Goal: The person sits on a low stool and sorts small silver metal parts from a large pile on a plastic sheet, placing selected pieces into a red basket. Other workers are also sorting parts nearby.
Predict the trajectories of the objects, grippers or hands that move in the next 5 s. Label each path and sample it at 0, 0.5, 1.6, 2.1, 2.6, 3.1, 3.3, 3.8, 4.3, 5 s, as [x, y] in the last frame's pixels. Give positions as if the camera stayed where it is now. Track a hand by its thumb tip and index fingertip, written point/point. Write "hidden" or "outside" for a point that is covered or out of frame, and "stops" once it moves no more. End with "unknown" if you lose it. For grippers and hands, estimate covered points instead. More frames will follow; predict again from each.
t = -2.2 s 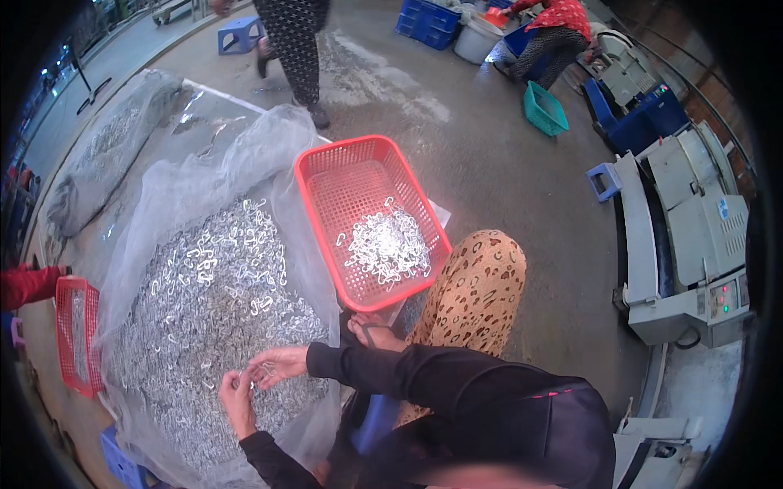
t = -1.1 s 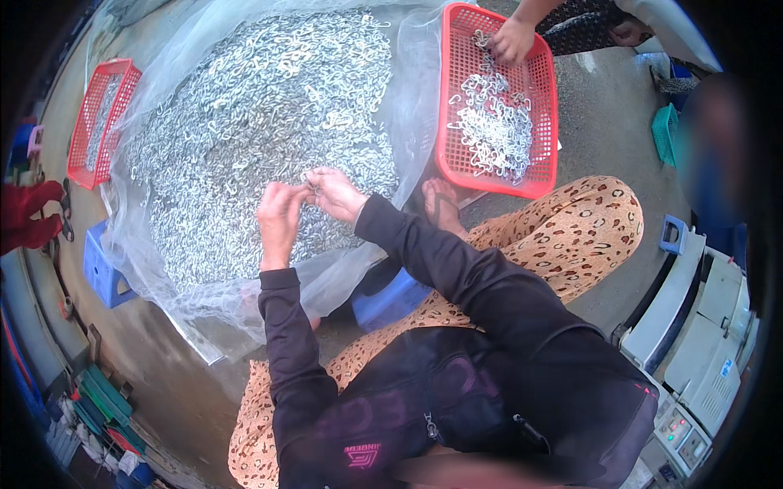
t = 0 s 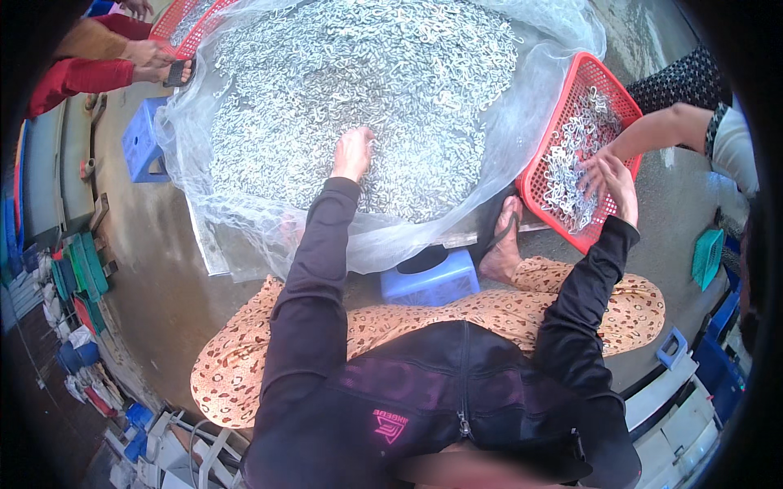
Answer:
small bunch of silver metal hooks: hidden hidden [420, 127] [433, 117] [444, 119] [471, 132] [486, 119] [476, 122] [462, 125] [452, 138]
left hand: [371, 148]/[369, 135] [307, 108]/[309, 105] [366, 118]/[371, 107] [350, 136]/[353, 108] [423, 160]/[424, 150] [371, 119]/[383, 115] [319, 103]/[346, 115] [398, 142]/[380, 140] [345, 112]/[352, 131] [368, 152]/[355, 155]
right hand: [596, 157]/[603, 154] [464, 79]/[491, 70] [423, 113]/[412, 120] [437, 110]/[426, 111] [456, 110]/[443, 105] [487, 114]/[475, 113] [496, 100]/[477, 95] [410, 133]/[421, 120] [463, 107]/[461, 113] [439, 117]/[445, 134]

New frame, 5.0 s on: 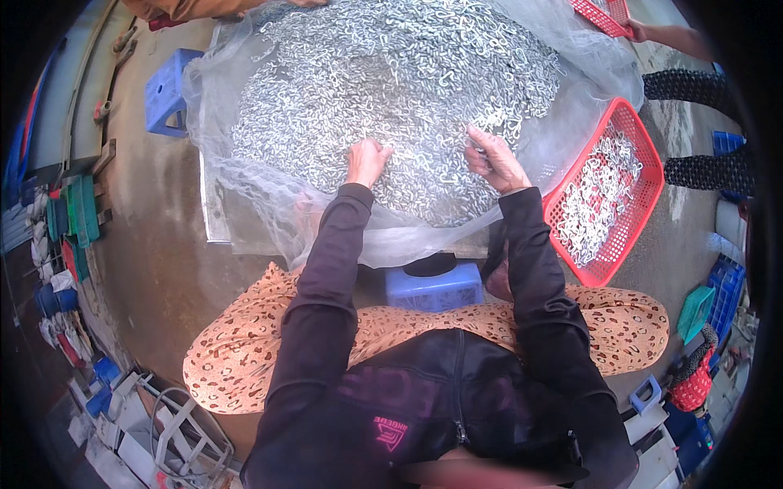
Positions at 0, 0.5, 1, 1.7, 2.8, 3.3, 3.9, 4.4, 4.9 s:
small bunch of silver metal hooks: [480, 150] [452, 178] hidden hidden [477, 150] [514, 151] [496, 145] [482, 141] [436, 153]
small bunch of silver metal hooks: hidden hidden hidden [393, 137] [375, 123] [372, 117] [368, 110] [407, 130] [436, 147]
left hand: [395, 149]/[381, 151] [389, 118]/[381, 135] [402, 124]/[389, 141] [413, 115]/[407, 125] [374, 98]/[392, 103] [422, 133]/[409, 136] [368, 87]/[376, 105] [396, 166]/[397, 155] [438, 163]/[447, 149]
right hand: [472, 129]/[474, 146] [447, 186]/[453, 176] [468, 140]/[461, 137] [453, 148]/[459, 146] [473, 137]/[475, 142] [523, 136]/[511, 137] [436, 143]/[441, 145] [485, 119]/[470, 127] [456, 136]/[428, 122]

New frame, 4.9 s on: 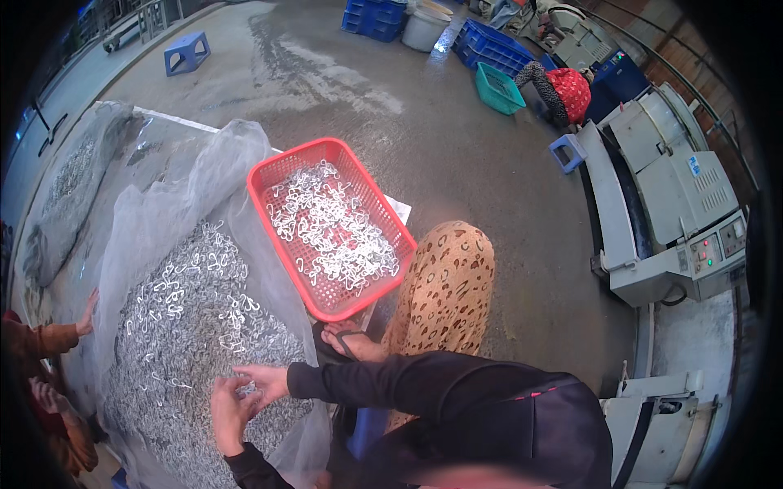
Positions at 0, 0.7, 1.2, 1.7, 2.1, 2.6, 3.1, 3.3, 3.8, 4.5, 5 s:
small bunch of silver metal hooks: hidden hidden [223, 407] [226, 417] [231, 430] [235, 409] [241, 384] [245, 372] [235, 370] [235, 375] [240, 381]
left hand: [252, 399]/[244, 387] [256, 393]/[230, 383] [206, 411]/[206, 397] [225, 419]/[213, 403] [231, 426]/[223, 414] [225, 411]/[232, 410] [226, 389]/[229, 382] [256, 375]/[242, 375] [237, 384]/[229, 377] [238, 391]/[232, 389] [246, 392]/[240, 392]
right hand: [236, 372]/[224, 380] [296, 245]/[310, 222] [250, 394]/[241, 383] [244, 397]/[238, 392] [261, 403]/[264, 398] [259, 387]/[233, 376] [239, 358]/[232, 358] [239, 353]/[234, 356] [232, 356]/[233, 365] [234, 367]/[233, 368] [232, 367]/[234, 368]

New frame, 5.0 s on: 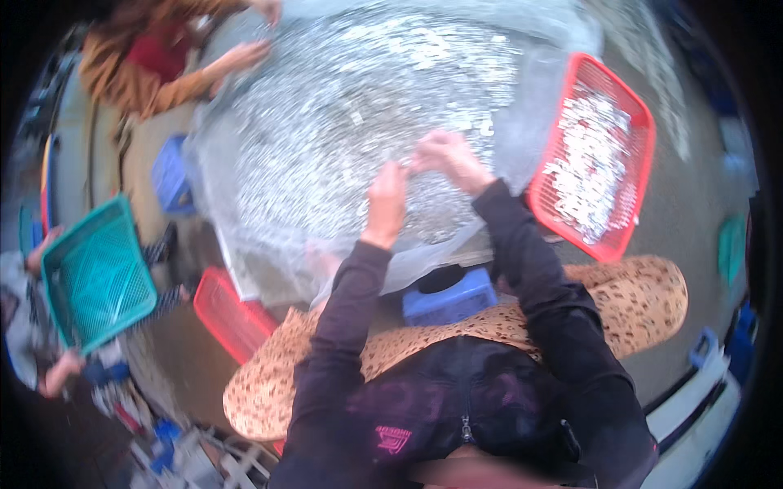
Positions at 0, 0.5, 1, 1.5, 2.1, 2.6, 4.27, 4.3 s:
small bunch of silver metal hooks: [412, 161] [422, 164] [421, 155] [422, 163] [420, 154] [427, 152] stops
left hand: [405, 173]/[401, 169] [409, 180]/[417, 166] [404, 167]/[400, 154] [403, 174]/[394, 146] [403, 156]/[407, 154] [407, 163]/[414, 163] [417, 145]/[426, 163] [419, 146]/[427, 164]
right hand: [422, 146]/[420, 148] [436, 153]/[429, 151] [428, 145]/[421, 142] [421, 158]/[420, 156] [426, 143]/[422, 145] [427, 129]/[421, 124] [436, 129]/[436, 120] [435, 131]/[437, 121]

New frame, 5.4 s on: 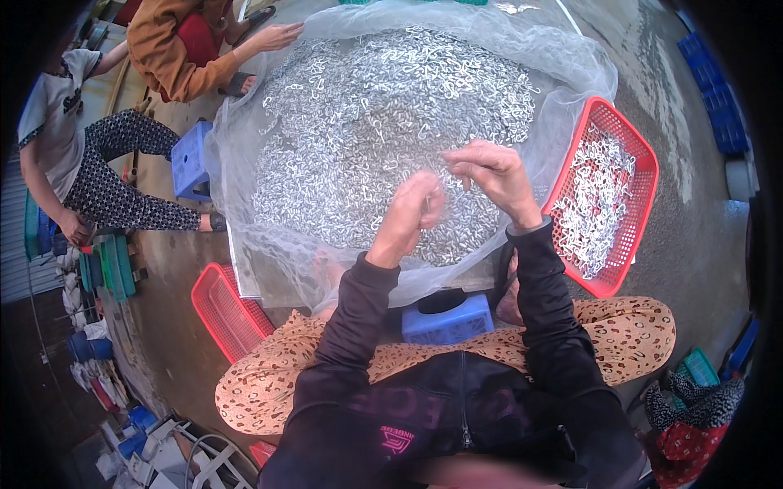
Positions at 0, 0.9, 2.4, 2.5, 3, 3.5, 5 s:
small bunch of silver metal hooks: [454, 175] hidden [478, 177] [479, 183] [473, 181] hidden hidden
left hand: [435, 176]/[437, 192] [435, 166]/[440, 187] [402, 182]/[401, 182] [403, 180]/[402, 179] [397, 178]/[412, 165] [406, 190]/[401, 185] [385, 205]/[379, 201]
right hand: [458, 169]/[447, 156] [459, 171]/[445, 166] [482, 171]/[466, 162] [472, 177]/[460, 170] [466, 164]/[463, 174] [454, 185]/[461, 181] [503, 160]/[481, 150]

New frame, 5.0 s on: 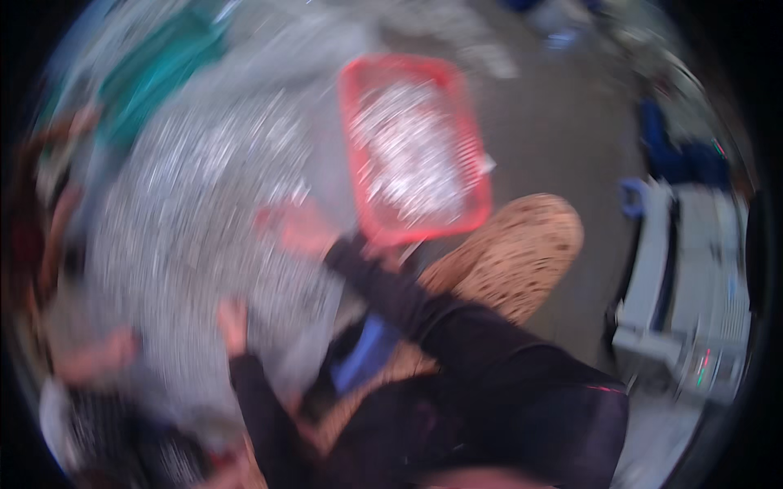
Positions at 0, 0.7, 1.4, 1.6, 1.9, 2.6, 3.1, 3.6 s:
left hand: [246, 299]/[240, 298] [230, 291]/[226, 295] [384, 155]/[357, 143] [264, 235]/[262, 237] [254, 322]/[246, 317] [227, 286]/[226, 284] [250, 312]/[243, 319] [239, 294]/[235, 290]
right hand: [293, 196]/[266, 206] [271, 224]/[249, 223] [454, 74]/[451, 59] [362, 108]/[349, 94] [277, 263]/[269, 248] [264, 244]/[261, 244] [278, 275]/[279, 262] [264, 266]/[260, 257]

